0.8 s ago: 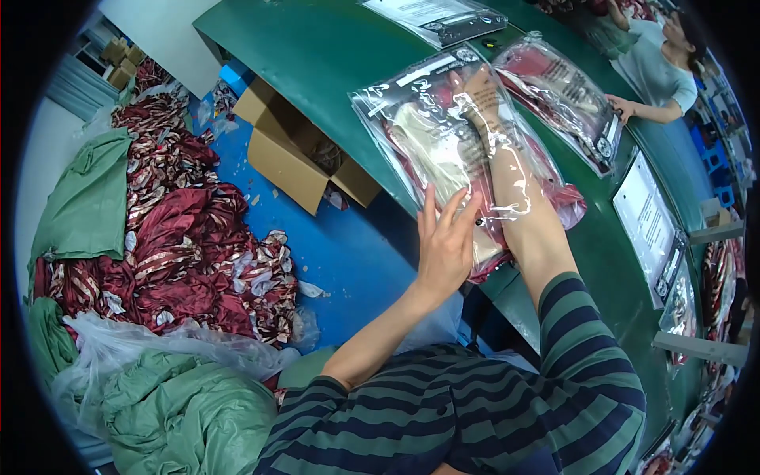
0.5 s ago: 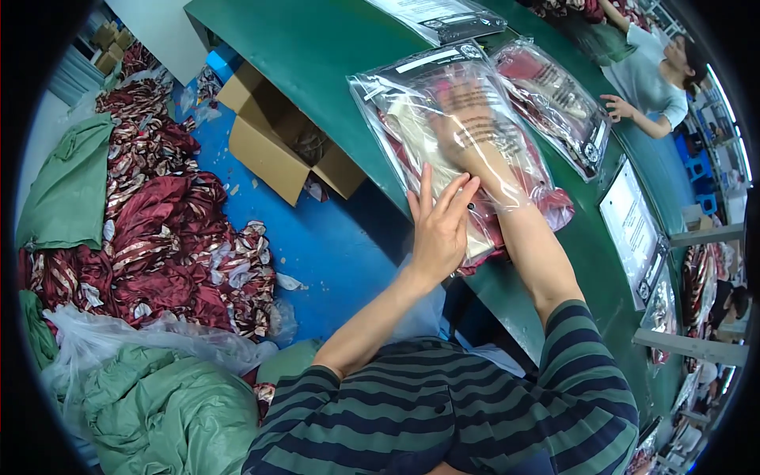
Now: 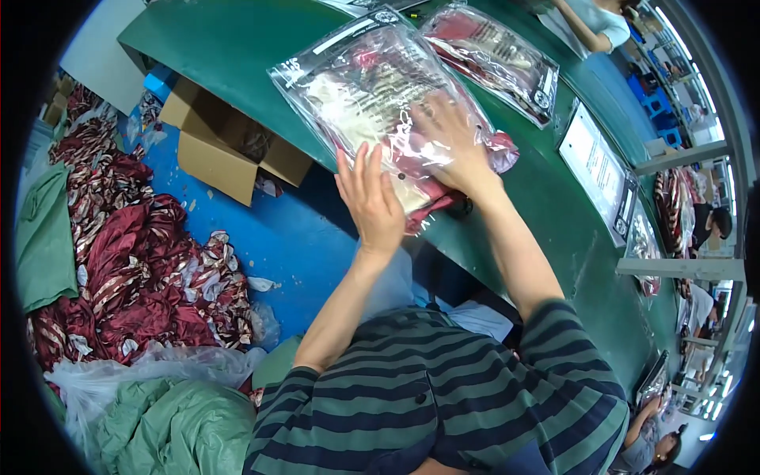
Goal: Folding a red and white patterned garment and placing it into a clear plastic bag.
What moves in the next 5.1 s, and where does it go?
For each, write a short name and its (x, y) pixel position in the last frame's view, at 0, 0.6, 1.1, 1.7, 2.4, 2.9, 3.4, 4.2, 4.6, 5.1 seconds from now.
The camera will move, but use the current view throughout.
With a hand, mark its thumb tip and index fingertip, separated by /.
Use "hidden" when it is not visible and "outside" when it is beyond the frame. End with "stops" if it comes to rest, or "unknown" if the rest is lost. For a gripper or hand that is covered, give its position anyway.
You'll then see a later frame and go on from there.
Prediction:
folded red and cream garment: (394, 128) (400, 133) (396, 114) (383, 115) (390, 108) (394, 112) (385, 115) (384, 117) (379, 117) (377, 115)
left hand: (389, 177)/(384, 147) (357, 189)/(346, 173) (335, 163)/(326, 150) (427, 172)/(452, 159) (429, 162)/(455, 151) (441, 168)/(468, 152) (448, 157)/(459, 142) (403, 175)/(424, 151) (381, 183)/(397, 170) (397, 183)/(412, 172)
right hand: (416, 134)/(413, 107) (493, 134)/(495, 137) (482, 131)/(482, 139) (475, 140)/(468, 139) (443, 179)/(444, 166) (452, 185)/(451, 177) (452, 193)/(452, 185) (457, 165)/(454, 159) (454, 167)/(451, 160) (451, 158)/(446, 151)

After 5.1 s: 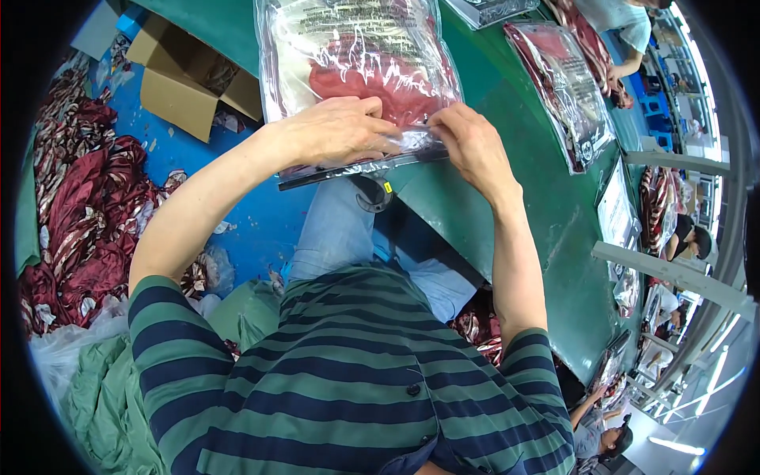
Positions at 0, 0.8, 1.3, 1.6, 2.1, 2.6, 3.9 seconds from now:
clear printed plastic bag: (359, 69) (352, 82) (344, 66) (346, 54) (346, 52) (346, 55) (346, 46)
folded red and cream garment: (362, 71) (354, 82) (347, 70) (350, 57) (351, 55) (349, 55) (363, 48)
left hand: (373, 152)/(393, 141) (345, 123)/(369, 111) (241, 119)/(239, 100) (298, 115)/(302, 121) (309, 136)/(320, 122) (310, 141)/(321, 127) (405, 255)/(426, 247)
right hand: (441, 132)/(436, 124) (422, 127)/(429, 125) (389, 118)/(387, 92) (339, 136)/(335, 122) (344, 122)/(342, 120) (343, 127)/(344, 125) (426, 81)/(455, 62)

